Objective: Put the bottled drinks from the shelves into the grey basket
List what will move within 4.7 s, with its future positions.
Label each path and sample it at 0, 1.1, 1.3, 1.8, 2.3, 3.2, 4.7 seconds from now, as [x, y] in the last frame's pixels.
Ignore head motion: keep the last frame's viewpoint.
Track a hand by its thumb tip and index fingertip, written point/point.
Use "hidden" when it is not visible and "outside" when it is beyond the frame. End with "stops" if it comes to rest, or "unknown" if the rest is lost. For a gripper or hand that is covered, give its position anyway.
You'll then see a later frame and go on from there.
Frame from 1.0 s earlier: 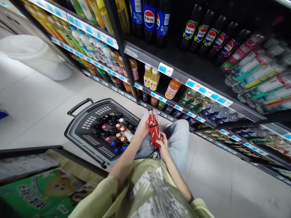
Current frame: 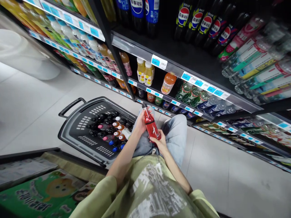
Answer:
right hand: [150, 137]/[155, 132] [152, 136]/[153, 132] [150, 137]/[157, 132] [157, 132]/[151, 134] [152, 135]/[156, 132] [153, 135]/[154, 133] [156, 133]/[151, 138]

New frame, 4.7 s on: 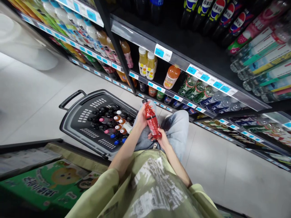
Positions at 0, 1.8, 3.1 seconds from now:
red drink bottle with black cap: [152, 120] [145, 133] [106, 138]
left hand: [145, 102]/[149, 102] [139, 112]/[138, 117] [113, 128]/[111, 134]

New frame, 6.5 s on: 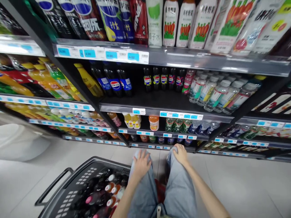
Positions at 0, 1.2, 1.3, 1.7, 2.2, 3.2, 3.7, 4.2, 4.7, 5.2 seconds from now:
clear bottle with teal and white label: [216, 96] [216, 96] [216, 96] [214, 94] [213, 95] [178, 138] [152, 156] [152, 156] [152, 155] [149, 161]
left hand: [148, 160]/[149, 155] [146, 150]/[145, 148] [146, 150]/[146, 148] [147, 150]/[146, 148] [147, 149]/[146, 148] [149, 150]/[148, 150] [151, 151]/[150, 150] [150, 151]/[150, 150] [151, 149]/[150, 150] [150, 152]/[150, 149]
right hand: [174, 149]/[173, 147] [203, 111]/[211, 109] [204, 105]/[216, 103] [203, 103]/[217, 102] [203, 104]/[214, 103] [173, 147]/[181, 142] [156, 167]/[162, 157] [157, 167]/[162, 157] [157, 165]/[164, 156] [160, 164]/[159, 160]

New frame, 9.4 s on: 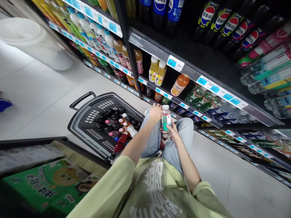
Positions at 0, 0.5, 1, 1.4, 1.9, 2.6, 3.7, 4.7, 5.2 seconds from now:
clear bottle with teal and white label: [166, 121] [169, 121] [166, 125] [166, 125] [162, 132] [158, 143] hidden [108, 110] [109, 108]
left hand: [162, 110]/[162, 110] [166, 107]/[162, 110] [164, 108]/[162, 109] [165, 108]/[162, 109] [160, 119]/[161, 116] [156, 142]/[152, 139] unknown
right hand: [165, 124]/[166, 121] [170, 121]/[165, 122] [166, 126]/[162, 124] [166, 126]/[163, 124] [159, 138]/[159, 132] [161, 151]/[157, 143] [162, 134]/[162, 132] [165, 138]/[162, 138] [164, 139]/[162, 140]

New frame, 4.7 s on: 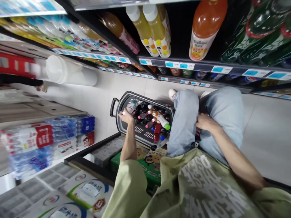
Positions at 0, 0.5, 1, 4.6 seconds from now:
left hand: [124, 108]/[124, 111] [131, 103]/[128, 104] [137, 108]/[129, 107] unknown

